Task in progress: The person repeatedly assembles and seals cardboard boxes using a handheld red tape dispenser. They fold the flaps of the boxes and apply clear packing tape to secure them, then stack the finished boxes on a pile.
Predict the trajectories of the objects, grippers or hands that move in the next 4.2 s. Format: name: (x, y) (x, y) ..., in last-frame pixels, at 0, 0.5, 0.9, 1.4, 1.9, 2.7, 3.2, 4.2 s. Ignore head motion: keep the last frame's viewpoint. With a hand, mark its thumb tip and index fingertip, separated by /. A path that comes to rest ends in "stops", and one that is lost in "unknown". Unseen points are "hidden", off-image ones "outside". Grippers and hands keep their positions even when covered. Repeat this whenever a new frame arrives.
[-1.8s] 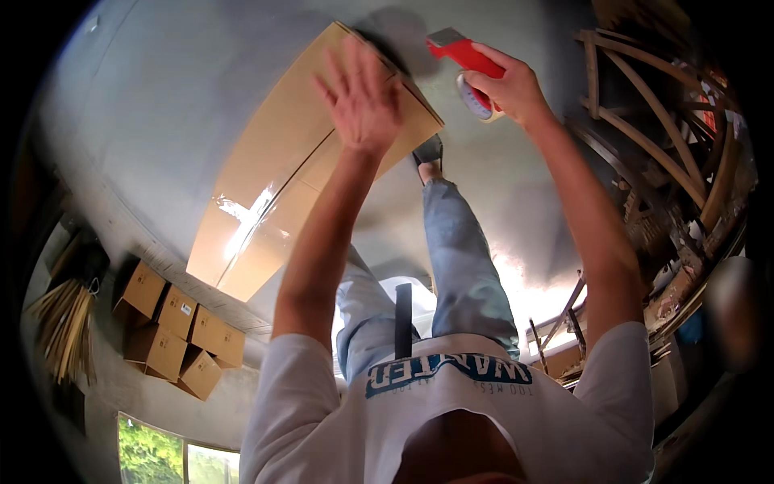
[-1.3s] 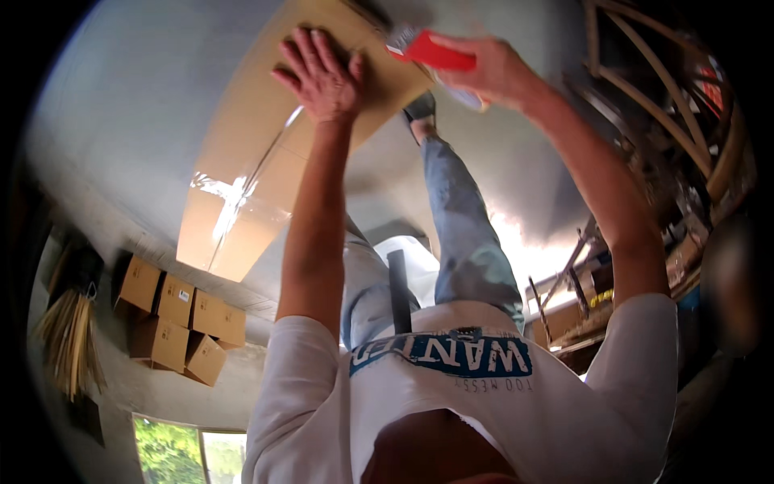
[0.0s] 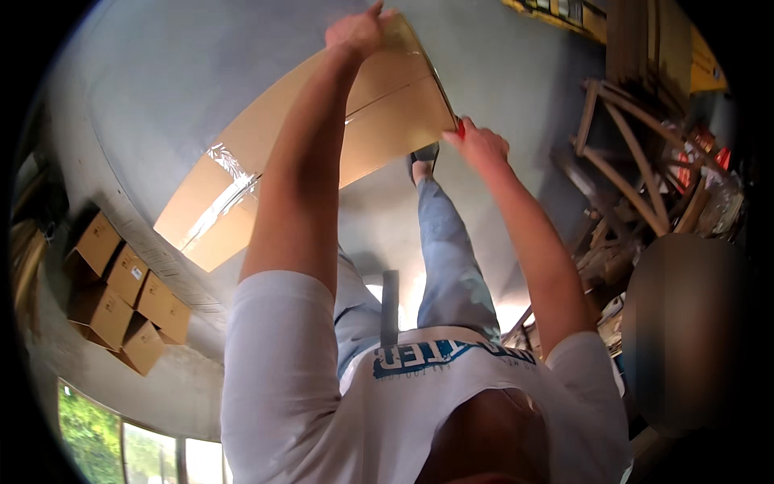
red tape dispenser: (460, 128) (286, 224) (181, 288) (153, 230) (151, 211) (145, 193) hidden (178, 242)
long cardboard box: (327, 133) (280, 152) (280, 152) (280, 152) (257, 160) (242, 168) (66, 301) (92, 309)
left hand: (387, 18)/(375, 18) (234, 191)/(272, 184) (195, 284)/(197, 280) (226, 262)/(230, 259) (177, 238)/(187, 229) (213, 288)/(213, 262) (109, 398)/(107, 391) (165, 323)/(166, 314)
right hand: (448, 134)/(467, 125) (321, 233)/(269, 209) (185, 281)/(169, 290) (155, 229)/(148, 227) (166, 224)/(157, 203) (153, 213)/(149, 176) unknown

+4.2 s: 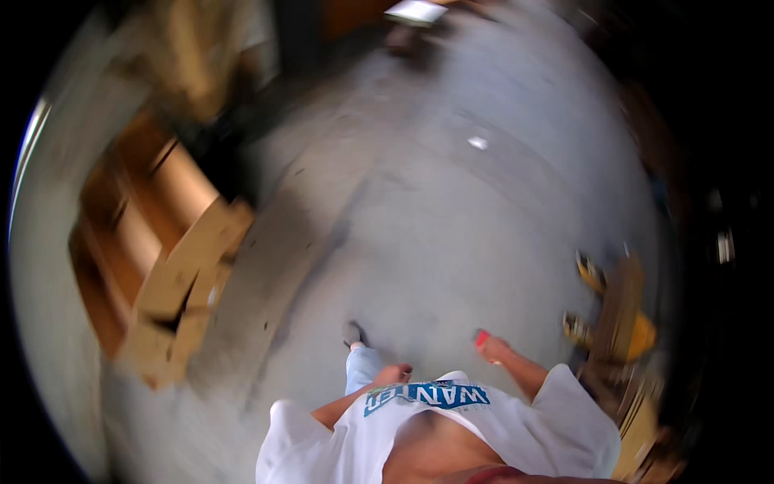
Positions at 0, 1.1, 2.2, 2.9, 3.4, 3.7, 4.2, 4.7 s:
red tape dispenser: (483, 340) outside outside (672, 421) (534, 350) (505, 354) (527, 360) (557, 343)
long cardboard box: hidden outside outside (662, 463) (534, 366) (499, 361) (509, 362) (508, 373)
left hand: (407, 373)/(410, 368) (583, 445)/(582, 442) (636, 433)/(630, 432) (608, 411)/(602, 400) (522, 386)/(508, 378) (501, 359)/(485, 351) (498, 361)/(483, 353) (460, 386)/(457, 383)
right hand: (485, 352)/(485, 351) outside outside (651, 444)/(655, 440) (528, 370)/(531, 364) (497, 374)/(501, 371) (527, 379)/(525, 374) (544, 349)/(548, 344)

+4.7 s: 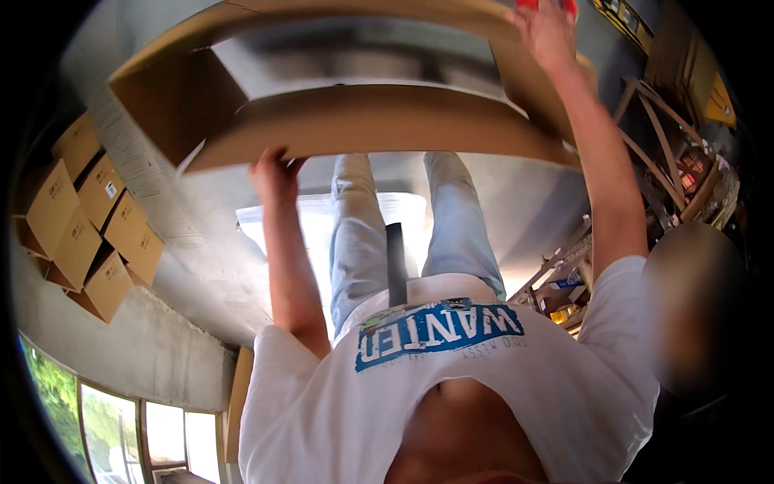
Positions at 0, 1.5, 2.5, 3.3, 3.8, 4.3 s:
red tape dispenser: (547, 7) (587, 71) (583, 67) (501, 77) (430, 96) (431, 69)
long cardboard box: (357, 91) (389, 102) (341, 64) (361, 75) (355, 78) (348, 63)
left hand: (276, 143)/(278, 135) (233, 133)/(215, 114) (311, 103)/(293, 96) (355, 132)/(366, 115) (368, 129)/(358, 122) (355, 79)/(337, 64)
right hand: (507, 16)/(520, 6) (550, 71)/(563, 75) (547, 44)/(558, 47) outside (445, 109)/(437, 109) outside

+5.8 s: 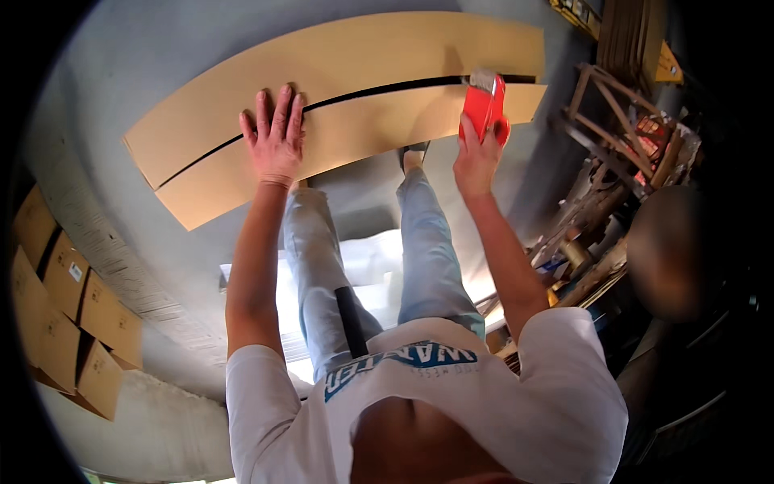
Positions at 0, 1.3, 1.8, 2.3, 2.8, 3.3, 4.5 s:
red tape dispenser: (484, 109) (445, 154) (347, 27) (379, 193) (357, 143) (364, 178) (199, 198)
long cardboard box: (345, 99) (318, 83) (324, 76) (324, 95) (329, 75) (309, 79) (176, 162)
left hand: (301, 123)/(300, 95) (319, 83)/(297, 50) (306, 81)/(290, 51) (304, 84)/(290, 53) (321, 52)/(306, 19) outside (154, 197)/(168, 192)
right hand: (467, 137)/(476, 114) (425, 156)/(435, 147) (336, 52)/(366, 17) (369, 212)/(389, 178) (341, 153)/(359, 144) (358, 187)/(363, 165) (234, 196)/(174, 185)

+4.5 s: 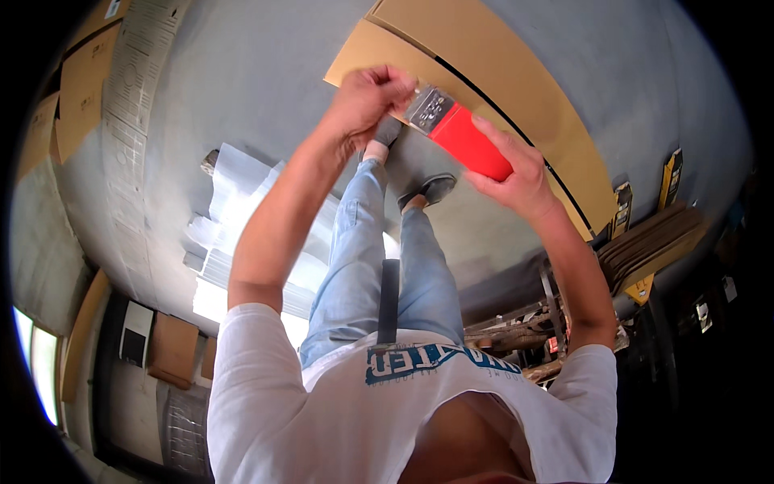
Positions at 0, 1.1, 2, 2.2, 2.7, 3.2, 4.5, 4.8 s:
red tape dispenser: (462, 137) (519, 137) (570, 201) (598, 249) (590, 240) (579, 231) (592, 234) (549, 259)
long cardboard box: (490, 103) (490, 103) (553, 184) (546, 179) (588, 222) (574, 213) (535, 167) (535, 168)
left hand: (396, 61)/(404, 75) outside (539, 147)/(536, 106) (535, 143)/(532, 101) (577, 234)/(588, 232) (572, 227)/(586, 224) (568, 219)/(594, 200) (577, 222)/(594, 216)
right hand: (476, 168)/(482, 116) (520, 159)/(528, 120) (567, 216)/(576, 194) (592, 258)/(602, 240) (588, 248)/(590, 243) (582, 236)/(583, 233) (585, 244)/(590, 232) (542, 268)/(552, 259)

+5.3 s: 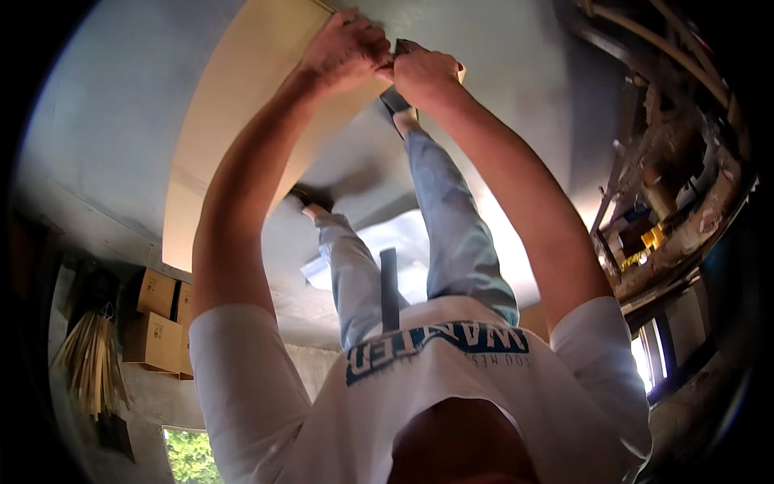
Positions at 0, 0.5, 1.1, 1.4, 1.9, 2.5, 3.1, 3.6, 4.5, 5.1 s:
red tape dispenser: (414, 51) (385, 94) (423, 77) (442, 71) (443, 134) (203, 315) (147, 247) (133, 220) (140, 180) (128, 263)
long cardboard box: (260, 121) (281, 112) (271, 138) (288, 132) (267, 117) (267, 117) (267, 117) (227, 123) (266, 128) (248, 107)
left hand: (377, 62)/(376, 45) outside (389, 94)/(394, 84) (284, 231)/(299, 202) (273, 224)/(284, 206) (213, 313)/(211, 302) (228, 256)/(229, 249) (182, 259)/(186, 249) (234, 252)/(238, 247) (239, 291)/(233, 269)
right hand: (384, 76)/(409, 69) (369, 73)/(399, 77) (395, 80)/(404, 67) (406, 46)/(429, 41) (436, 156)/(440, 118) (201, 310)/(195, 322) (139, 250)/(144, 246) (152, 227)/(143, 208) (155, 188)/(150, 176) (150, 269)/(143, 251)

